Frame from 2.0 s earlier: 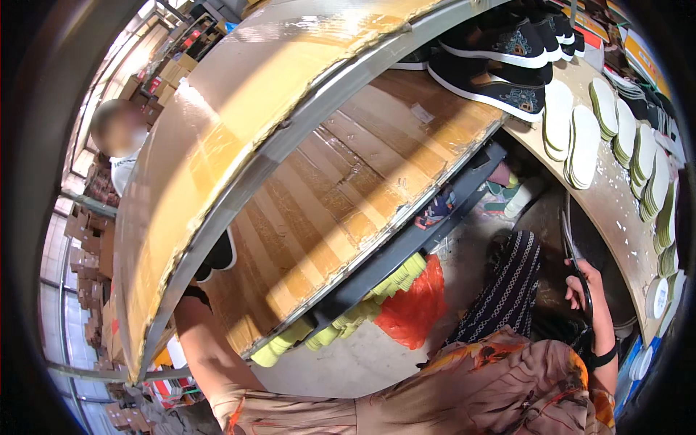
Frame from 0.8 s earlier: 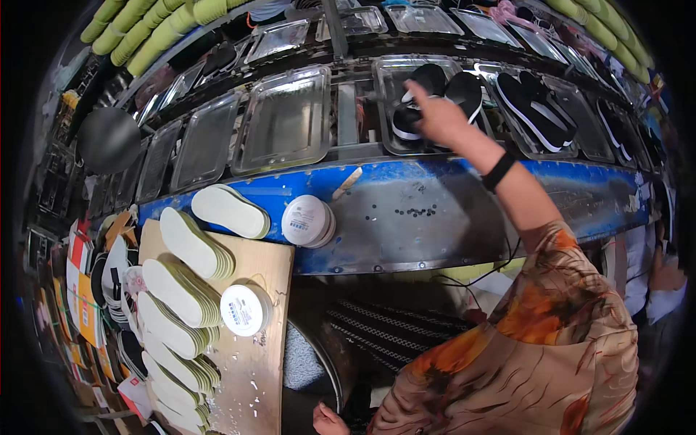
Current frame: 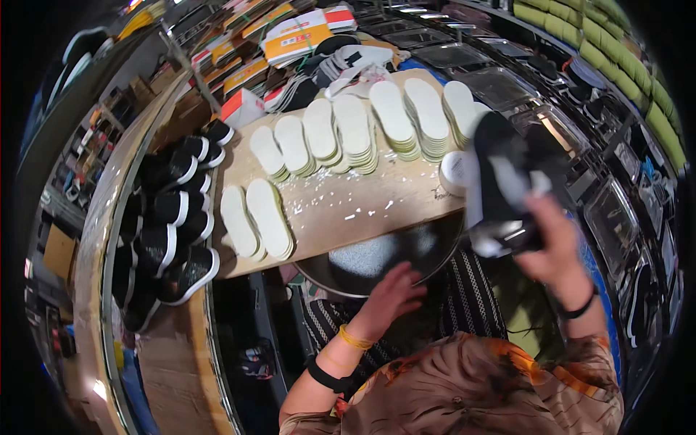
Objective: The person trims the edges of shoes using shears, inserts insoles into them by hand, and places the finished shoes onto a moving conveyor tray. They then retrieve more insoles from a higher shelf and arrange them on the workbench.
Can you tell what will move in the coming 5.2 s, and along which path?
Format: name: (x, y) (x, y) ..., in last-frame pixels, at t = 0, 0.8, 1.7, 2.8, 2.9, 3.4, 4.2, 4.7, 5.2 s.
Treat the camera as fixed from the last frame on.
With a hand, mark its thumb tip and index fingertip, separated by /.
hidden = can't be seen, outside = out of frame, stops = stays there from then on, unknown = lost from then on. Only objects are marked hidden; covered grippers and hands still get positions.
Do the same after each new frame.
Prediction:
black-handled shears: (524, 226) (441, 251) (438, 285) (410, 302) (413, 304) (396, 302) (329, 344) (317, 343) (311, 365)
pair of black slip-on shoes: (502, 185) (347, 252) (343, 298) (315, 278) (317, 280) (323, 282) (261, 341) (250, 351) (208, 388)
left hand: (410, 284)/(417, 275) (365, 262)/(355, 275) (325, 315)/(314, 314) (315, 302)/(325, 293) (317, 299)/(328, 290) (324, 291)/(332, 281) (287, 355)/(289, 339) (284, 360)/(282, 344) (234, 395)/(228, 380)
right hand: (522, 249)/(529, 200) (439, 268)/(428, 246) (444, 303)/(438, 276) (414, 320)/(409, 295) (417, 324)/(410, 296) (405, 325)/(398, 295) (340, 369)/(332, 341) (322, 357)/(320, 350) (330, 386)/(309, 360)

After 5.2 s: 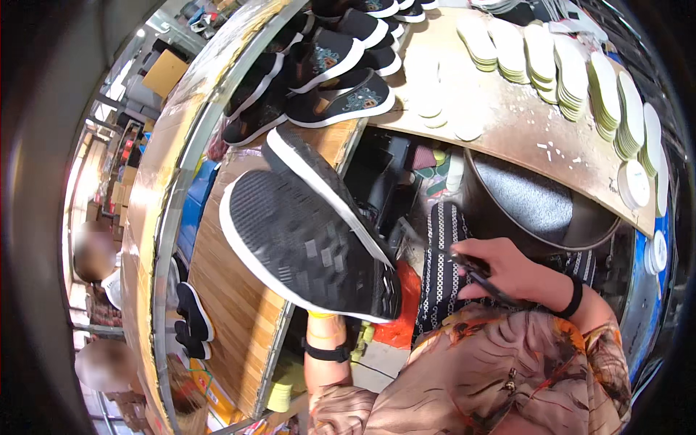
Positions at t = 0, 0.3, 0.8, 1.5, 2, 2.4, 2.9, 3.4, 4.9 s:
black-handled shears: (457, 261) (450, 258) (458, 256) (477, 259) (495, 246) (477, 242) (547, 291) hidden (555, 226)
pair of black slip-on shoes: (313, 228) (366, 228) (390, 226) (389, 222) (210, 280) (207, 313) hidden hidden hidden
left hand: (345, 252)/(346, 229) (390, 265)/(395, 244) (419, 264)/(423, 243) (413, 252)/(414, 231) (190, 288)/(181, 283) (187, 312)/(182, 315) (447, 260)/(447, 247) (525, 217)/(511, 212) (514, 178)/(502, 175)
right hand: (462, 296)/(455, 255) (457, 293)/(460, 250) (460, 287)/(466, 251) (473, 286)/(472, 254) (487, 260)/(483, 245) (477, 258)/(470, 247) (545, 314)/(541, 285) unknown

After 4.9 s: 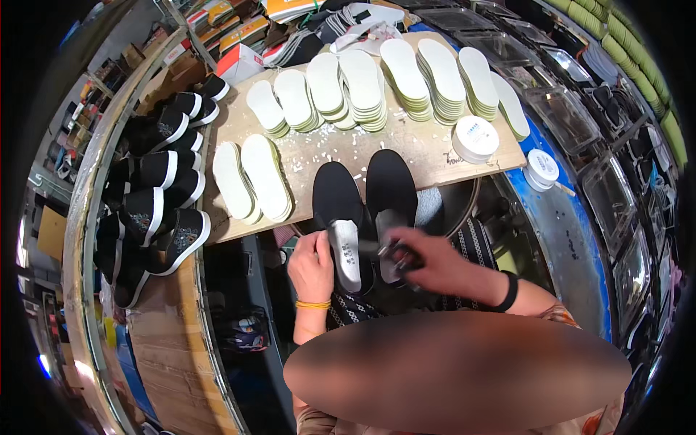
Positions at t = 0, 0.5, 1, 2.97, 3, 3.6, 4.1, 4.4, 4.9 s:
black-handled shears: (391, 252) (457, 238) (428, 246) (417, 285) (417, 284) (406, 278) (470, 251) (630, 279) (639, 298)
pair of black slip-on shoes: (364, 212) (346, 246) (361, 280) (325, 255) (324, 253) (172, 420) hidden hidden hidden
left hand: (333, 234)/(324, 235) (320, 271)/(314, 272) (321, 308)/(322, 294) (321, 262)/(335, 253) (319, 262)/(331, 258) (153, 396)/(153, 403) (305, 343)/(305, 325) (387, 252)/(379, 244) (376, 238)/(364, 242)
right hand: (402, 277)/(390, 236) (448, 251)/(443, 228) (433, 270)/(427, 241) (422, 305)/(415, 277) (422, 303)/(415, 275) (397, 287)/(390, 266) (472, 275)/(466, 243) (617, 291)/(629, 278) (633, 305)/(650, 293)

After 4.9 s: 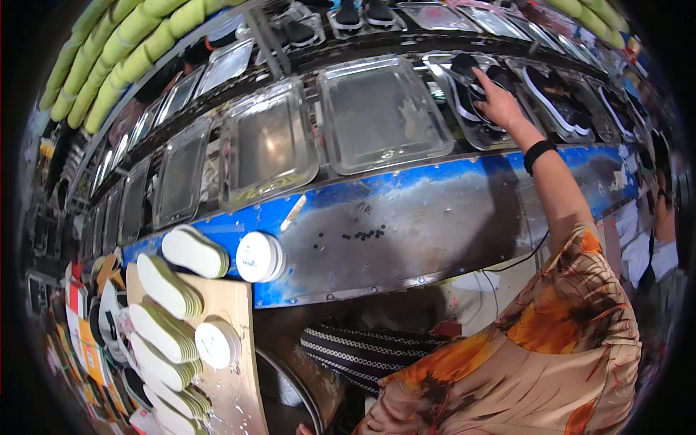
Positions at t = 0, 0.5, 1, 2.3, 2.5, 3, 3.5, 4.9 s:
black-handled shears: (478, 92) (427, 74) outside outside outside outside (289, 404) (327, 424)
pair of black slip-on shoes: (478, 92) (389, 117) outside outside outside outside outside outside
left hand: (300, 425)/(304, 425) (302, 424)/(300, 418) outside outside outside outside (286, 430)/outside outside
right hand: (484, 105)/(478, 71) (416, 105)/(405, 59) outside outside outside outside (290, 407)/(296, 408) (349, 430)/(324, 420)

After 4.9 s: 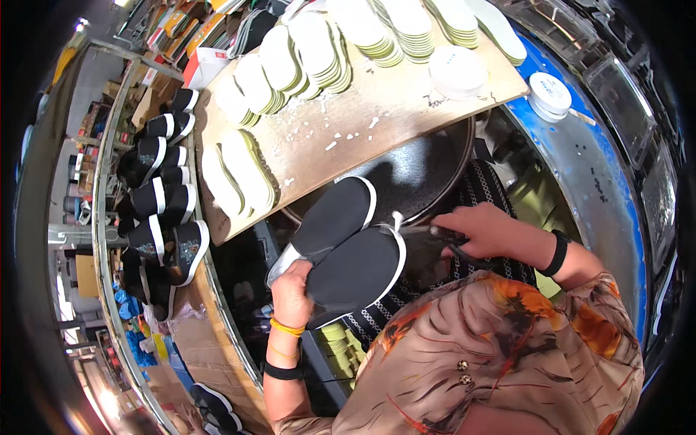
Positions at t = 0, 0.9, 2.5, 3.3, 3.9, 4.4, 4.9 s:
black-handled shears: (437, 233) (392, 250) (415, 234) hidden hidden (354, 300) (411, 194)
pair of black slip-on shoes: (343, 252) (300, 240) hidden hidden hidden (193, 369) (193, 369)
pair of embroidered black shoes: hidden hidden hidden (674, 259) hidden (370, 189) (310, 199)
left hand: (317, 281)/(313, 270) (304, 259)/(324, 245) (169, 343)/(167, 342) (399, 220)/(382, 221) (397, 198)/(389, 194) (333, 213)/(334, 199) (366, 197)/(355, 209)
right hand: (447, 261)/(438, 226) (411, 265)/(405, 234) (422, 251)/(426, 223) unknown

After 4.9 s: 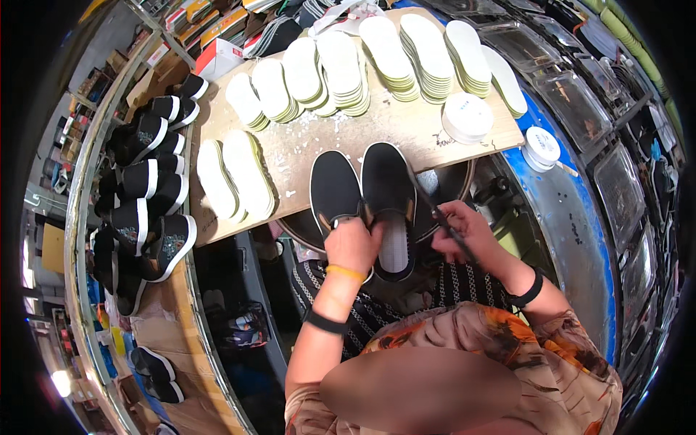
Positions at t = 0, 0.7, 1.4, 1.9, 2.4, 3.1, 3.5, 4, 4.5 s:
black-handled shears: (440, 217) (407, 219) (427, 231) (444, 218) (560, 229) (579, 259) stops
pair of embroidered black shoes: (364, 207) (318, 274) (344, 267) (352, 259) (322, 247) (363, 204) (358, 211) stops
white and green insole: (215, 179) (215, 179) (215, 179) (215, 179) (215, 179) (215, 179) (215, 179) (216, 174) (192, 171)
white and green insole: (248, 174) (248, 174) (248, 174) (248, 174) (248, 174) (248, 174) (248, 174) (246, 167) (277, 98)
left hand: (368, 220)/(354, 231) (307, 303)/(316, 297) (327, 283)/(333, 270) (340, 274)/(348, 264) (327, 268)/(337, 259) (366, 225)/(356, 220) (238, 210)/(224, 200) (240, 204)/(236, 199) (185, 211)/(186, 204)
right hand: (435, 246)/(435, 215) (385, 253)/(388, 221) (403, 262)/(406, 228) (416, 254)/(419, 223) (550, 220)/(559, 210) (456, 226)/(451, 189) (334, 198)/(330, 175) (276, 200)/(272, 194) (371, 98)/(340, 83)

